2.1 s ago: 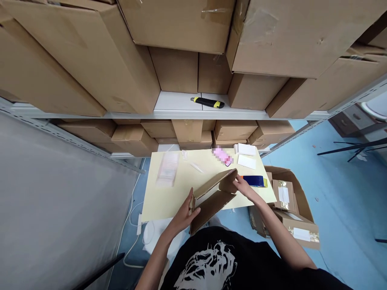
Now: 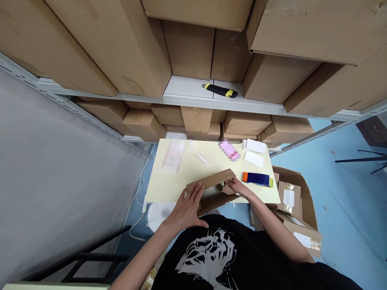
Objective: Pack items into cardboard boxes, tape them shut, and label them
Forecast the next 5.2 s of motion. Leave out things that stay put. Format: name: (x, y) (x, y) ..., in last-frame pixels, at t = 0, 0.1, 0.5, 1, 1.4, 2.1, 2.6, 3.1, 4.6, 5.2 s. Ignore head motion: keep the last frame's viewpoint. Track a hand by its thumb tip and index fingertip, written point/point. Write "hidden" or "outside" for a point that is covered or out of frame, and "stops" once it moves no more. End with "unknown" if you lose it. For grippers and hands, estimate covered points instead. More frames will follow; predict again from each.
small brown cardboard box: (211, 192) (212, 192) (214, 189) (212, 190) (208, 183) (207, 182) (210, 181) (210, 181) (206, 187) (209, 190)
blue and orange tape dispenser: (257, 179) (257, 179) (257, 179) (257, 179) (257, 179) (257, 179) (254, 177) (258, 175) (225, 184) (218, 181)
left hand: (207, 225)/(205, 188) (207, 220)/(205, 190) (206, 200)/(204, 184) (213, 202)/(207, 180) (210, 190)/(208, 173) (214, 193)/(209, 175) (213, 192)/(209, 174) (212, 190)/(210, 173) (203, 170)/(201, 177) (199, 175)/(197, 184)
right hand: (224, 181)/(223, 176) (224, 181)/(222, 178) (232, 177)/(229, 167) (226, 186)/(228, 170) (221, 184)/(225, 168) (223, 184)/(223, 169) (255, 182)/(257, 173) (261, 178)/(259, 169) (225, 181)/(227, 174) (224, 189)/(222, 171)

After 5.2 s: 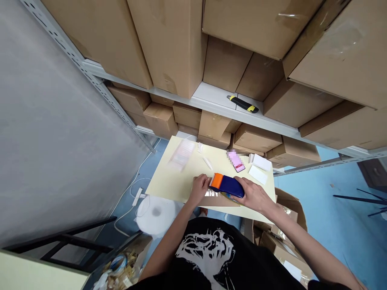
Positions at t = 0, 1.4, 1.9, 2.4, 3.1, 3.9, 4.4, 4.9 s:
small brown cardboard box: (216, 193) (203, 188) (201, 187) (205, 187) (204, 188) (211, 186) (213, 185) (214, 183)
blue and orange tape dispenser: (228, 186) (209, 187) (204, 186) (203, 187) (203, 188) (243, 186) (253, 186) (247, 185)
left hand: (209, 177)/(206, 185) (181, 182)/(184, 188) (180, 182)/(181, 188) (187, 185)/(190, 187) (194, 194)/(190, 173) (196, 200)/(195, 171) (196, 199)/(195, 171) (198, 197)/(192, 169)
right hand: (232, 196)/(232, 178) (223, 191)/(217, 176) (220, 191)/(214, 177) (220, 193)/(214, 178) (219, 197)/(212, 179) (251, 197)/(245, 179) (262, 194)/(256, 178) (256, 194)/(250, 180)

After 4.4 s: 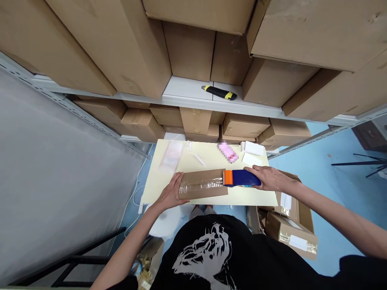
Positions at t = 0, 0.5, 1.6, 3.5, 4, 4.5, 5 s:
blue and orange tape dispenser: (242, 178) (239, 177) (238, 182) (201, 165) (214, 175) (221, 187) (230, 184)
left hand: (189, 200)/(184, 173) (190, 198)/(180, 171) (215, 179)/(213, 165) (189, 164)/(190, 160) (188, 164)/(190, 161) (198, 165)/(206, 157) (207, 166)/(216, 160)
right hand: (254, 184)/(245, 169) (249, 184)/(242, 170) (242, 190)/(239, 174) (201, 163)/(205, 171) (218, 178)/(221, 182) (225, 193)/(229, 198) (226, 174)/(235, 182)

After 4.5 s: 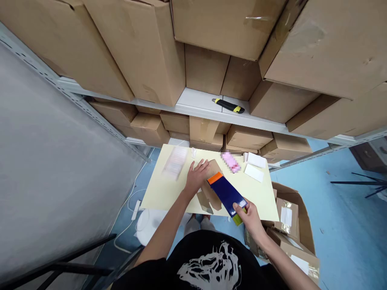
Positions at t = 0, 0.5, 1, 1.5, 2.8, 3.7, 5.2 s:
small brown cardboard box: (212, 188) (215, 193) (221, 194) (218, 188) (231, 195) (238, 194) (242, 195)
blue and orange tape dispenser: (227, 196) (239, 192) (248, 184) hidden (245, 187) hidden (255, 193)
left hand: (204, 173)/(212, 165) (213, 174)/(221, 169) (217, 181)/(222, 169) (211, 185)/(216, 174) (227, 184)/(230, 184) (230, 184)/(231, 184) (241, 195)/(247, 185)
right hand: (232, 202)/(235, 208) (234, 183)/(242, 192) (242, 174)/(249, 185) unknown

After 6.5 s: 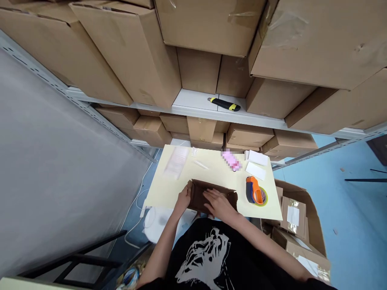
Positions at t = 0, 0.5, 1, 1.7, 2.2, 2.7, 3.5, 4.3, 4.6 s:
small brown cardboard box: (212, 199) (209, 186) (210, 187) (205, 183) (206, 182) (208, 189) (208, 189) (213, 183) (211, 182)
bubble-wrapped flat pink item: (176, 162) (176, 162) (176, 162) (177, 161) (174, 153) (205, 178) (211, 182) stops
left hand: (191, 187)/(192, 189) (187, 184)/(184, 191) (187, 184)/(183, 178) (174, 164)/(166, 159) (167, 156)/(168, 152) (205, 173)/(204, 171) (195, 179)/(195, 178) (188, 184)/(189, 186) (194, 185)/(199, 183)
right hand: (205, 203)/(201, 192) (225, 189)/(233, 174) (229, 190)/(232, 178) (207, 173)/(205, 168) (206, 169)/(207, 163) (219, 171)/(217, 174) (227, 179)/(223, 176) (239, 189)/(238, 185) (234, 193)/(230, 185)

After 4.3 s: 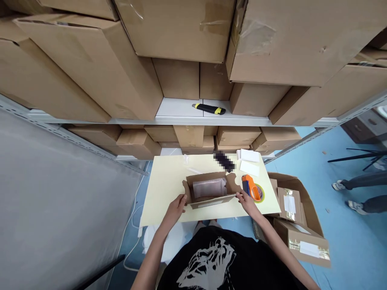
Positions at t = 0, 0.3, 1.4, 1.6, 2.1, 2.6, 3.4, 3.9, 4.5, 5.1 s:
small brown cardboard box: (210, 190) (208, 189) (208, 192) (208, 192) (208, 192) (209, 192) (206, 194) stops
blue and orange tape dispenser: (253, 188) (253, 188) (253, 188) (253, 188) (253, 186) (253, 186) (226, 193) (219, 195) (214, 194) (219, 192)
left hand: (185, 196)/(186, 197) (191, 196)/(196, 193) (202, 196)/(203, 184) (204, 200)/(203, 188) (203, 199)/(202, 186) (203, 199)/(203, 186) (203, 198)/(203, 187) (214, 195)/(214, 191) (210, 194)/(209, 190) (216, 194)/(212, 187)
right hand: (237, 191)/(236, 187) (233, 197)/(228, 189) (224, 187)/(224, 183) (226, 189)/(224, 185) (247, 188)/(251, 183) (248, 192)/(252, 191) (233, 183)/(229, 190) (226, 184)/(219, 190) (227, 168)/(224, 165) (217, 196)/(215, 181)

